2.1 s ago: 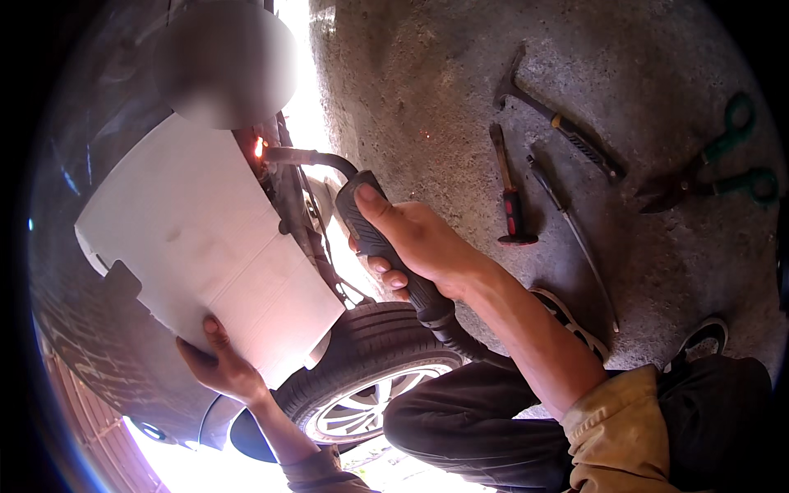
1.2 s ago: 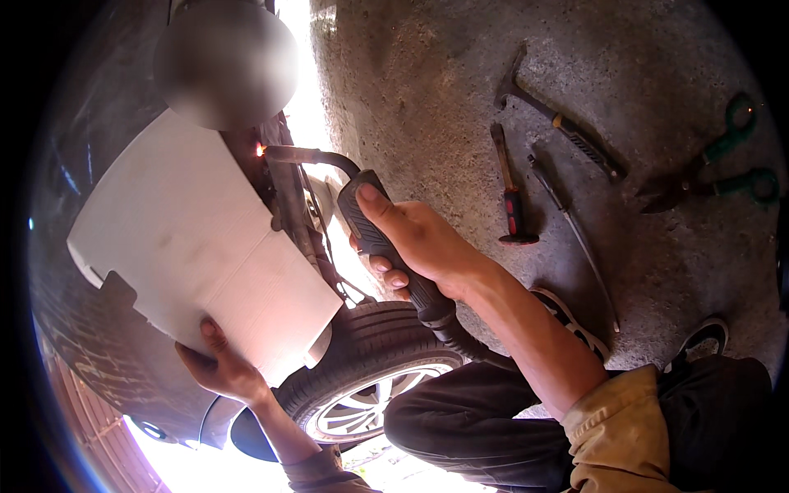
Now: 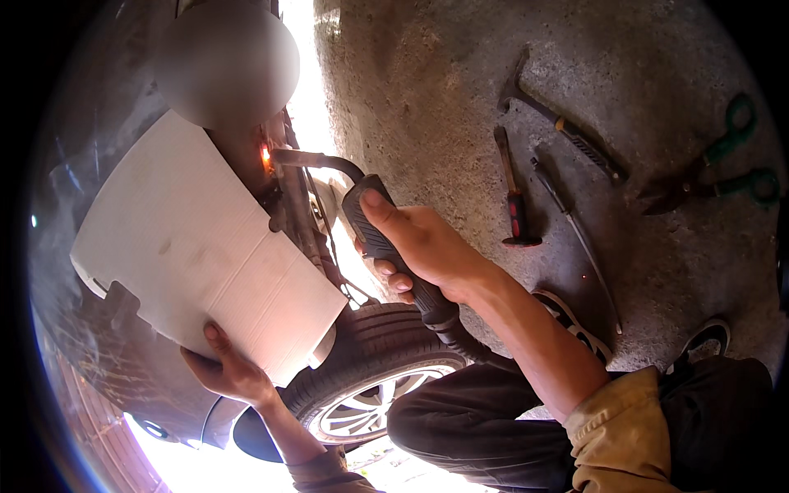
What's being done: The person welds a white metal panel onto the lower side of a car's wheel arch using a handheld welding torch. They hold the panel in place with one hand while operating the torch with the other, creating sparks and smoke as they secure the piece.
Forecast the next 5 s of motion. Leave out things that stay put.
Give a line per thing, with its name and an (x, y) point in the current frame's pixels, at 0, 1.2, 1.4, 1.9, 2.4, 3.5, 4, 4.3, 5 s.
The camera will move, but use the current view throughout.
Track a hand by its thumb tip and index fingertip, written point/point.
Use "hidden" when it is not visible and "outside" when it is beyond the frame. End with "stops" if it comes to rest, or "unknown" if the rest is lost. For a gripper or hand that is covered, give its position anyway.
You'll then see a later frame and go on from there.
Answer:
white cardboard sheet: (201, 251) (184, 261) (165, 291) (165, 327) (159, 337) (229, 222) (195, 250) (209, 239) (203, 240)
black welding torch: (376, 224) (403, 207) (423, 217) (391, 234) (381, 232) (375, 225) (379, 220) (374, 218) (375, 215)
left hand: (201, 326)/(195, 319) (168, 328)/(166, 312) (157, 339)/(157, 325) (199, 350)/(159, 337) (155, 359)/(149, 336) (201, 302)/(193, 290) (174, 330)/(177, 312) (183, 322)/(186, 311) (179, 324)/(182, 314)
right hand: (371, 191)/(372, 257) (385, 209)/(409, 250) (405, 217)/(423, 254) (378, 255)/(389, 264) (369, 252)/(380, 253) (362, 248)/(374, 256) (367, 249)/(383, 264) (364, 248)/(378, 261) (362, 244)/(379, 259)

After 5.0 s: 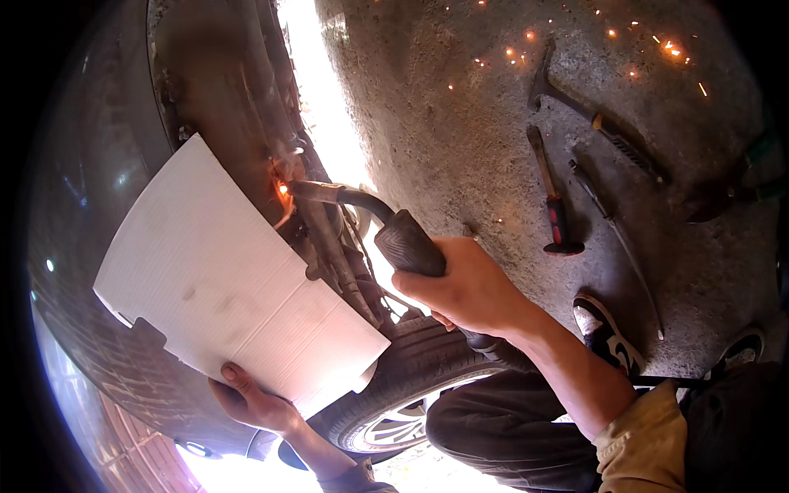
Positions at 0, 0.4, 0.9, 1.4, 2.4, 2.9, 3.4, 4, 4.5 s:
white cardboard sheet: (232, 281) (251, 270) (230, 279) (254, 268) (241, 280) (261, 271) (237, 283) (258, 277) (232, 288)
left hand: (218, 371)/(219, 353) (231, 360)/(231, 343) (217, 369)/(224, 352) (235, 360)/(239, 345) (229, 371)/(229, 353) (242, 358)/(245, 348) (225, 373)/(224, 355) (241, 362)/(240, 348) (225, 378)/(225, 361)

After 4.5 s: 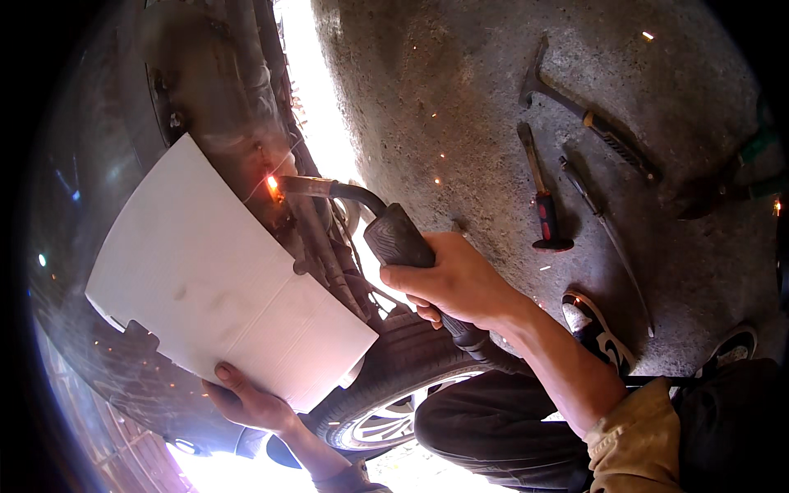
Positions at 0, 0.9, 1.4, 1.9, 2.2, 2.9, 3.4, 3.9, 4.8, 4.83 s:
white cardboard sheet: (219, 279) (248, 263) (216, 284) (219, 279) (220, 284) (225, 280) (252, 265) (231, 274) (254, 267) (253, 266)
black welding torch: (401, 242) (397, 240) (424, 254) (398, 250) (397, 253) (400, 253) (395, 252) (398, 257) (394, 251) (394, 250)
left hand: (211, 370)/(211, 353) (231, 349)/(227, 335) (210, 373)/(210, 356) (211, 368)/(211, 352) (211, 373)/(210, 357) (212, 371)/(212, 355) (232, 348)/(236, 334) (216, 359)/(219, 341) (233, 346)/(242, 338) (233, 346)/(240, 337)
right hand: (383, 278)/(405, 292) (379, 273)/(401, 284) (404, 283)/(424, 298) (380, 285)/(401, 301) (380, 285)/(401, 302) (382, 285)/(406, 298) (379, 284)/(397, 295) (383, 285)/(403, 297) (380, 284)/(392, 291) (380, 283)/(392, 290)

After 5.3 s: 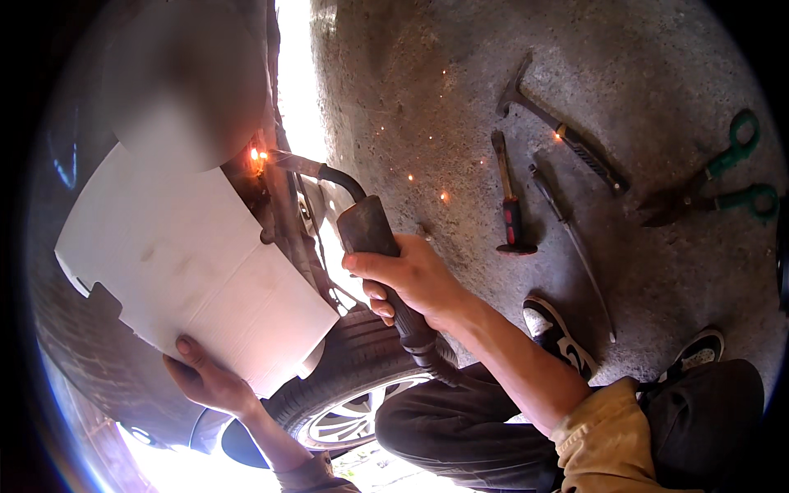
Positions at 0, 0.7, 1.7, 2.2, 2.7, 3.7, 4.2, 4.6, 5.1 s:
white cardboard sheet: (192, 256) (232, 238) (215, 242) (188, 251) (210, 241) (209, 241) (214, 240) (195, 248) (224, 243)
left hand: (173, 339)/(174, 329) (202, 319)/(203, 308) (193, 327)/(191, 316) (173, 342)/(174, 328) (187, 331)/(188, 319) (189, 332)/(188, 321) (192, 324)/(188, 314) (179, 339)/(178, 328) (200, 322)/(203, 315)
right hand: (349, 263)/(364, 276) (346, 265)/(359, 278) (343, 269)/(351, 276) (345, 268)/(347, 274) (343, 270)/(353, 279) stops

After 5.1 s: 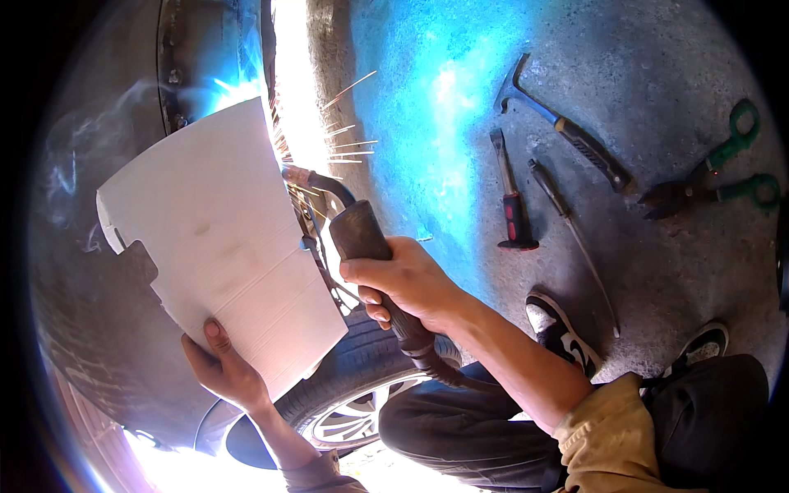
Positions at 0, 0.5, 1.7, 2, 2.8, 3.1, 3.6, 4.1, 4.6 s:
white cardboard sheet: (224, 244) (193, 253) (199, 255) (195, 257) (199, 260) (286, 295) (196, 315) (198, 278) (209, 265)
black welding torch: (361, 239) (363, 240) (362, 235) (364, 236) (364, 238) (416, 192) (433, 167) (367, 223) (363, 220)
left hand: (202, 323)/(205, 317) (179, 345)/(179, 332) (183, 344)/(181, 331) (181, 352)/(181, 339) (179, 351)/(177, 340) (241, 329)/(230, 334) (196, 387)/(186, 370) (173, 360)/(172, 339) (181, 346)/(176, 329)
right hand: (342, 272)/(352, 280) (344, 273)/(354, 282) (345, 269)/(359, 279) (346, 267)/(355, 275) (348, 273)/(362, 280) (386, 224)/(401, 229) (407, 211)/(424, 222) (364, 266)/(381, 278) (359, 260)/(377, 275)

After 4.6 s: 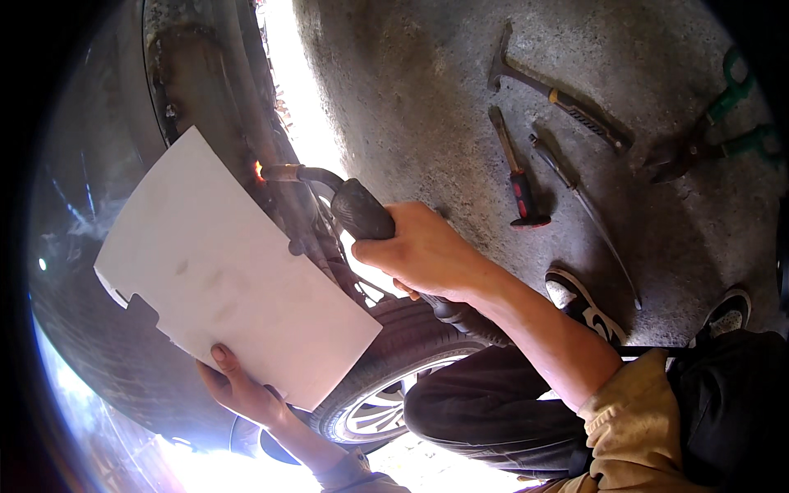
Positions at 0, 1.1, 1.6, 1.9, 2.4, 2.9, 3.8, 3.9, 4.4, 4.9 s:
white cardboard sheet: (229, 274) (220, 276) (228, 269) (216, 273) (240, 269) (224, 273) (246, 272) (245, 272) (224, 276) (240, 274)
left hand: (208, 349)/(204, 335) (204, 352)/(198, 340) (211, 341)/(201, 332) (202, 354)/(194, 340) (221, 342)/(217, 327) (206, 352)/(203, 339) (227, 336)/(229, 329) (226, 336)/(228, 330) (209, 356)/(205, 345) (222, 348)/(214, 338)

